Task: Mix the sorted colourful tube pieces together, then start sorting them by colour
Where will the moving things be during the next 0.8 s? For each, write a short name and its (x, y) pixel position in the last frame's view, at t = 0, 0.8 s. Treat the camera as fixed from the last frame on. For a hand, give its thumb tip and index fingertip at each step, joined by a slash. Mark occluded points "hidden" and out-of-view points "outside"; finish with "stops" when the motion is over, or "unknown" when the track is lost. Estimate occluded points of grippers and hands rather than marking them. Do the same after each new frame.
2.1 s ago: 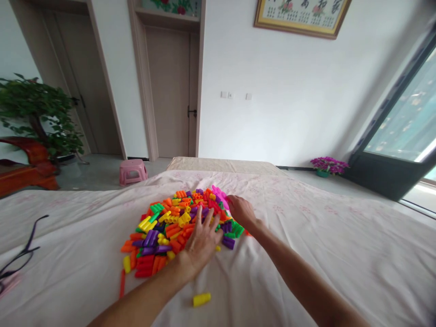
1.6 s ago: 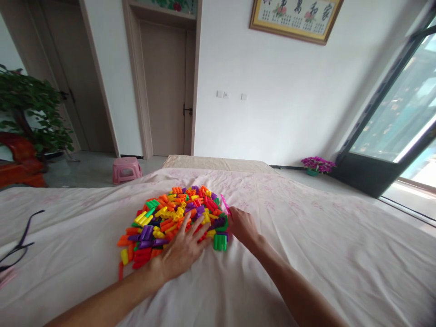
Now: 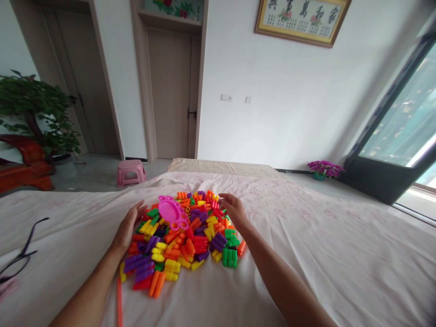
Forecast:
right hand: (219, 202)/(217, 197) (236, 207)/(237, 200)

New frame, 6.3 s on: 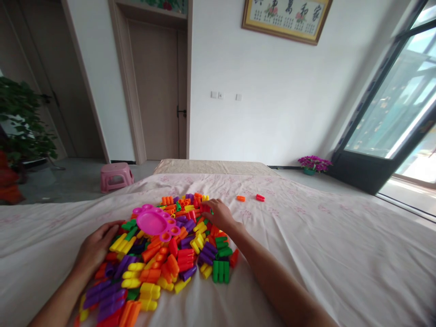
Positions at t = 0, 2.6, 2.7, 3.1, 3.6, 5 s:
red tube piece: (205, 209) (258, 200) stops
right hand: (203, 213)/(201, 204) (262, 207)/(258, 203) (262, 205)/(258, 200) (240, 203)/(236, 199) (203, 207)/(195, 196) (228, 203)/(225, 196)

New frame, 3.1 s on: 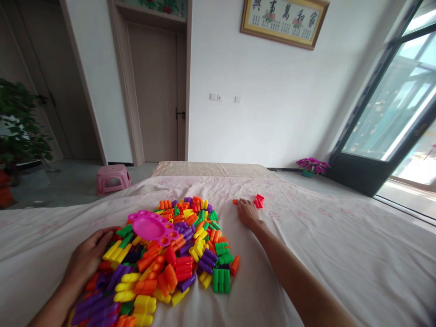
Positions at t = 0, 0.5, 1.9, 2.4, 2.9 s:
right hand: (240, 206)/(235, 202) (202, 210)/(194, 199) (227, 206)/(225, 199) (222, 206)/(220, 208) (209, 210)/(213, 216)

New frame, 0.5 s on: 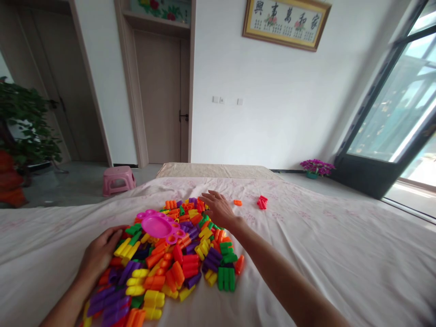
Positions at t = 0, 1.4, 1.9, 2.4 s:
right hand: (206, 211)/(199, 200) (231, 208)/(228, 200) (226, 207)/(224, 209) (214, 211)/(217, 217)

